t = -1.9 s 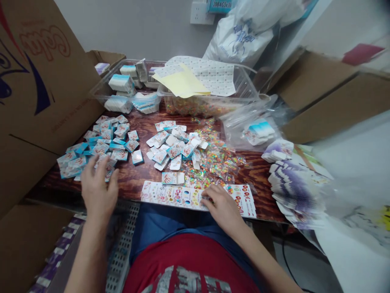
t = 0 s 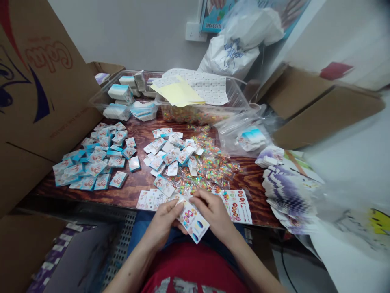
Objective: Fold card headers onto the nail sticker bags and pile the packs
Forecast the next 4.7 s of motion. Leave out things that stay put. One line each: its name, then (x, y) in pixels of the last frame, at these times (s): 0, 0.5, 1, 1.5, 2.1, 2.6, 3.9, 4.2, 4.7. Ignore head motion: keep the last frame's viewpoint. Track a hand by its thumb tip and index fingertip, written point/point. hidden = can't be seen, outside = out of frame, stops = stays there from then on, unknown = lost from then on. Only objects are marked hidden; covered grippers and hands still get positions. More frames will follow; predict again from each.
small white and blue carton: (164, 186) (164, 186) (164, 186) (164, 186) (167, 186) (184, 209) (191, 219) (190, 215) (189, 213)
nail sticker sheet: (191, 220) (187, 211) (181, 202) (183, 205) (190, 208) (193, 184) (189, 202) stops
clear packet of colorful beads: hidden hidden (201, 180) (187, 201) (193, 206) (198, 182) hidden hidden hidden
left hand: (186, 203)/(190, 213) (190, 210)/(196, 217) (185, 200)/(183, 210) (190, 208)/(188, 214) (158, 187)/(167, 177) (180, 199)/(189, 200) (189, 211)/(189, 218) (188, 210)/(190, 214) (189, 208)/(190, 210)
right hand: (192, 197)/(194, 206) (192, 201)/(193, 210) (202, 178)/(204, 181) (185, 203)/(187, 201) (193, 203)/(198, 204) (200, 182)/(204, 184) (194, 204)/(197, 210) (193, 200)/(197, 206) (192, 197)/(196, 203)

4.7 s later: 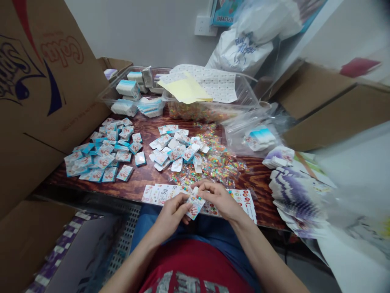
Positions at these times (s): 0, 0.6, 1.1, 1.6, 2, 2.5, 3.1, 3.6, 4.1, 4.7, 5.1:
small white and blue carton: (194, 207) (194, 203) (193, 204) (193, 197) (188, 194) (188, 193) (180, 194) (186, 193) (186, 195) (188, 197) (194, 186)
nail sticker sheet: (196, 195) (195, 192) (196, 196) (199, 189) (196, 190) (196, 191) (215, 190) (206, 191) (198, 192) (195, 194) (200, 185)
clear packet of colorful beads: hidden hidden hidden hidden (197, 187) (207, 189) (223, 192) (211, 194) (203, 192) (194, 195) hidden
left hand: (193, 203)/(194, 205) (190, 200)/(195, 196) (191, 201)/(194, 198) (190, 205)/(190, 188) (183, 203)/(183, 186) (182, 202)/(184, 186) (181, 200)/(177, 183) (184, 199)/(182, 181) (183, 201)/(183, 186) (183, 204)/(186, 188) (191, 194)/(195, 178)
right hand: (196, 192)/(201, 199) (198, 191)/(200, 198) (196, 196)/(199, 204) (200, 187)/(201, 194) (201, 186)/(201, 192) (197, 192)/(196, 199) (233, 195)/(231, 199) (220, 192)/(218, 199) (205, 189)/(210, 195) (199, 191)/(200, 199) (201, 184)/(204, 189)

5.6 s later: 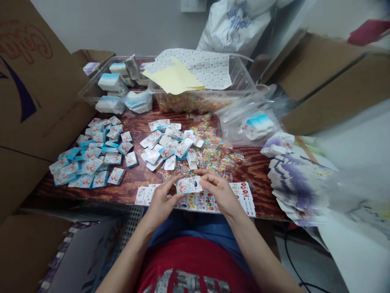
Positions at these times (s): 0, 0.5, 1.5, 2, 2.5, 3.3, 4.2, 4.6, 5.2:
small white and blue carton: (185, 186) (185, 190) (188, 184) (186, 190) (188, 194) (190, 193) (187, 194) (188, 194) (190, 191)
clear packet of colorful beads: hidden hidden (214, 169) (195, 189) (193, 194) (197, 191) hidden hidden hidden
left hand: (183, 192)/(184, 176) (182, 196)/(183, 180) (183, 193)/(183, 176) (184, 197)/(185, 180) (185, 200)/(189, 184) (185, 198)/(194, 185) (183, 202)/(188, 185) (182, 203)/(193, 191) (183, 200)/(194, 188)
right hand: (198, 181)/(200, 188) (195, 185)/(192, 193) (214, 167)/(214, 170) (197, 188)/(198, 195) (201, 200)/(189, 199) (202, 190)/(194, 192) (206, 196)/(192, 196) (203, 197)/(192, 196) (208, 183)/(200, 187)

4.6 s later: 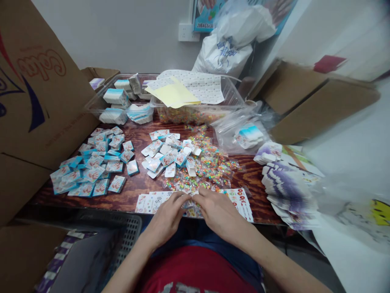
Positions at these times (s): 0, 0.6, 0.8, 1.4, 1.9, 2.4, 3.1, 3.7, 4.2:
small white and blue carton: (190, 199) (192, 196) (190, 195) (189, 199) (188, 199) (189, 197) (192, 200) (191, 210) (190, 211)
left hand: (184, 209)/(194, 196) (185, 206)/(194, 194) (185, 204)/(193, 193) (186, 207)/(194, 195) (186, 206)/(191, 187) (185, 203)/(191, 187) (192, 200)/(189, 186) (194, 210)/(189, 194) (190, 207)/(186, 192)
right hand: (203, 202)/(193, 202) (208, 188)/(200, 192) (199, 192)/(196, 196) (196, 196)/(193, 202) (194, 191)/(194, 195) (189, 199)/(186, 199) (197, 193)/(198, 192) (195, 200)/(196, 203) (194, 203)/(192, 203)

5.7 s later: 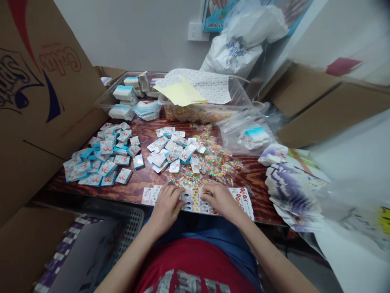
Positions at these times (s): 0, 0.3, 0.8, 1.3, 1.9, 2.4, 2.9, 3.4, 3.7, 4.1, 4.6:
small white and blue carton: (188, 152) (188, 152) (188, 152) (188, 152) (188, 152) (188, 152) (188, 152) (188, 152) (188, 152) (188, 150) (189, 180)
nail sticker sheet: (191, 200) (191, 202) (210, 182) (176, 222) (194, 211) (188, 200) (184, 193) (192, 193) (194, 197) (196, 200) (202, 178)
clear packet of colorful beads: hidden hidden hidden hidden hidden (202, 182) (207, 184) (196, 194) (197, 195) (200, 199) (206, 178)
left hand: (183, 201)/(186, 191) (183, 193)/(188, 192) (187, 207)/(195, 189) (188, 204)/(195, 201) (188, 196)/(189, 205) (192, 198)/(192, 210) (188, 192)/(187, 202) (198, 196)/(195, 203) (197, 205)/(196, 210) (190, 155)/(184, 148) (189, 186)/(192, 171)
right hand: (203, 195)/(206, 200) (200, 195)/(199, 201) (196, 202)/(188, 201) (194, 206)/(189, 214) (194, 207)/(199, 216) (205, 182)/(205, 183) (210, 184)/(211, 187) (200, 191)/(201, 193) (196, 200)/(198, 197) (199, 197)/(205, 200) (208, 175)/(213, 180)

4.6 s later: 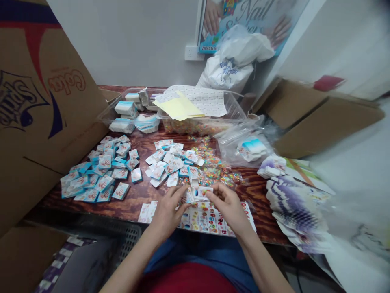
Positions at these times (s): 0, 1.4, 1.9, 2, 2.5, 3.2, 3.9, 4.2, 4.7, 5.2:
small white and blue carton: (188, 195) (195, 212) (195, 209) (195, 209) (197, 225) (201, 227) (175, 204) (92, 153) hidden hidden
nail sticker sheet: (202, 194) (201, 211) hidden hidden hidden hidden hidden hidden hidden hidden
left hand: (188, 202)/(192, 186) (192, 220)/(197, 203) (192, 211)/(191, 205) (193, 210)/(190, 202) (201, 226)/(198, 212) (202, 229)/(197, 207) (173, 203)/(172, 195) (92, 154)/(82, 142) (130, 172)/(128, 162) (150, 187)/(153, 181)
right hand: (208, 191)/(213, 196) (201, 209)/(203, 215) (203, 200)/(202, 201) (204, 202)/(206, 198) (203, 211)/(202, 208) (202, 208)/(208, 214) (209, 212)/(204, 202) (211, 213)/(207, 211) (206, 211)/(203, 211) (203, 220)/(203, 215)

